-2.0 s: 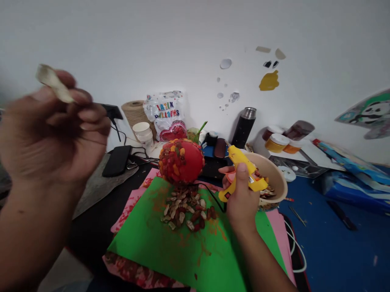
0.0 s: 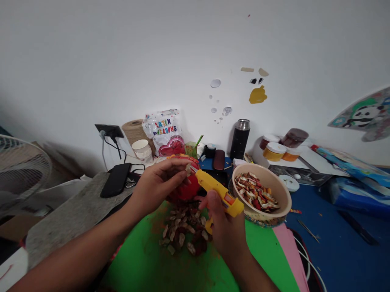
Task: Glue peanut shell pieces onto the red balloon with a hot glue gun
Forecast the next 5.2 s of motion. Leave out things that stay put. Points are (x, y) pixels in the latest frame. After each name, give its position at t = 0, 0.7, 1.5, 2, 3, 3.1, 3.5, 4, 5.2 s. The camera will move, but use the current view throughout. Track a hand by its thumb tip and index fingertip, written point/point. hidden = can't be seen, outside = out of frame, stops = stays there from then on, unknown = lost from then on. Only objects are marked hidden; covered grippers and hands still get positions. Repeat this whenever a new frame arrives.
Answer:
peanut shell piece: (188, 170) (188, 170) (187, 169) (186, 167) (183, 164) (183, 164) (184, 165) (185, 166) (181, 162)
left hand: (193, 172)/(193, 165) (194, 173)/(192, 168) (191, 172)/(189, 166) (189, 172)/(187, 163) (188, 169)/(181, 161) (187, 170)/(181, 161) (188, 170)/(181, 162) (189, 172)/(182, 164) (185, 166)/(180, 159)
right hand: (210, 188)/(202, 210) (211, 188)/(204, 212) (206, 188)/(204, 214) (206, 189)/(204, 215) (204, 189)/(205, 216) stops

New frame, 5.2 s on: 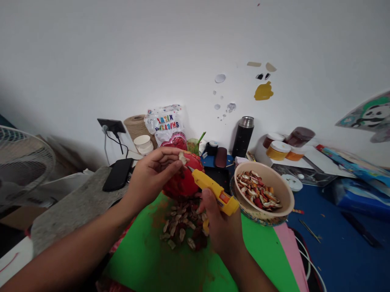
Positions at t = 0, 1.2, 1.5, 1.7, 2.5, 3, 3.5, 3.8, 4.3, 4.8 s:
yellow hot glue gun: (213, 191) (222, 188) (223, 188) (223, 187) (227, 185) (228, 184) (226, 184) stops
peanut shell piece: (182, 158) (163, 143) (166, 139) (171, 139) hidden hidden hidden hidden hidden hidden
left hand: (186, 162)/(182, 155) (166, 147)/(155, 139) (167, 143)/(163, 135) (172, 144)/(171, 138) (185, 149)/(191, 151) (184, 148)/(187, 151) stops
right hand: (203, 186)/(204, 212) (214, 183)/(204, 204) (215, 182)/(204, 201) (215, 182)/(204, 200) (220, 178)/(206, 195) (220, 175)/(207, 193) (216, 176)/(204, 191) (217, 177)/(205, 193) stops

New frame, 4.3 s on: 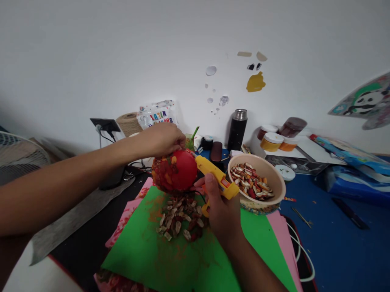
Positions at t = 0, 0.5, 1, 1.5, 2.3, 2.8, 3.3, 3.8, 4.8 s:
left hand: (177, 146)/(181, 149) (179, 145)/(181, 149) (177, 145)/(181, 149) (179, 144)/(177, 148) (156, 111)/(151, 115) (150, 157)/(145, 161) (179, 222)/(193, 225) (202, 225)/(200, 228) (198, 219)/(200, 225)
right hand: (203, 170)/(195, 187) (205, 171)/(195, 188) (203, 171)/(194, 188) (203, 171)/(194, 189) (210, 167)/(200, 185) (208, 167)/(200, 182) (204, 168)/(198, 185) (203, 171)/(197, 186) (200, 173)/(193, 186)

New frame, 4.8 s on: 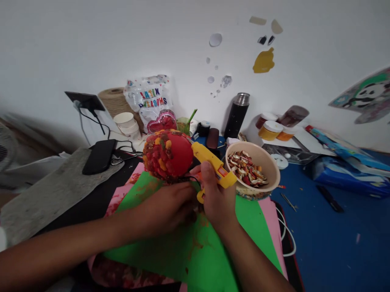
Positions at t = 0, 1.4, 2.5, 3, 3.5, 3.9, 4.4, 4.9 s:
yellow hot glue gun: (211, 165) (217, 162) (218, 164) (223, 160) (227, 159) (227, 159) (217, 164) (210, 167)
peanut shell piece: hidden hidden (193, 175) (199, 169) (190, 160) (183, 153) (174, 143) (174, 140)
left hand: (193, 205)/(195, 210) (187, 175)/(191, 177) (202, 161)/(193, 171) (202, 173)/(198, 160) (201, 202)/(213, 171) outside/(228, 240) (176, 143)/(172, 138) (177, 139)/(174, 134)
right hand: (199, 160)/(191, 173) (206, 153)/(196, 173) (194, 160)/(200, 166) (211, 153)/(201, 161) (237, 152)/(204, 154) (237, 150)/(205, 156) (223, 160)/(195, 174) (204, 164)/(190, 181)

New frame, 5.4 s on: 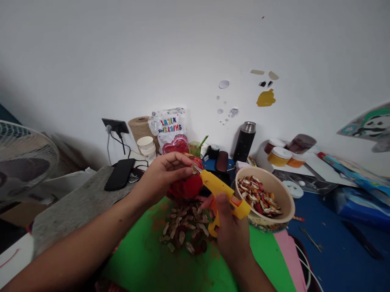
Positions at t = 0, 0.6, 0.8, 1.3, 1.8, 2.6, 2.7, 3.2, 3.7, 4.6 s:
right hand: (219, 188)/(202, 210) (216, 187)/(206, 212) (220, 187)/(206, 212) (217, 187)/(207, 212) (219, 187)/(206, 212) (216, 188)/(207, 214) (216, 188)/(207, 214) (213, 188)/(205, 214) stops

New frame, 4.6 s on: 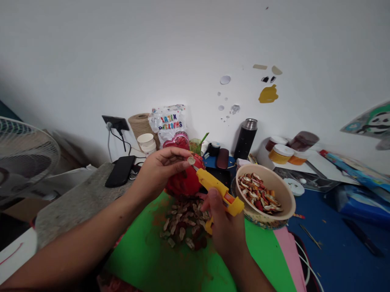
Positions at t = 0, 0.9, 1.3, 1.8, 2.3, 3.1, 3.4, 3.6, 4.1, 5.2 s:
yellow hot glue gun: (218, 191) (228, 186) (246, 183) (253, 181) (244, 181) (234, 182) (232, 183) (231, 183) (227, 184) (220, 187)
peanut shell piece: (191, 161) (116, 112) (99, 98) (137, 100) hidden hidden hidden hidden hidden hidden
left hand: (193, 163)/(189, 156) (126, 113)/(109, 108) (107, 102)/(88, 93) (138, 103)/(129, 95) (181, 146)/(183, 149) (182, 151)/(186, 156) (180, 151)/(184, 156) (180, 151)/(184, 156) (180, 150)/(184, 153) (179, 149)/(182, 152)
right hand: (211, 186)/(205, 212) (224, 179)/(209, 198) (246, 172)/(225, 191) (256, 171)/(229, 184) (246, 171)/(222, 185) (229, 174)/(214, 188) (227, 177)/(212, 190) (223, 177)/(210, 190) (221, 179)/(208, 192) (211, 182)/(201, 191)

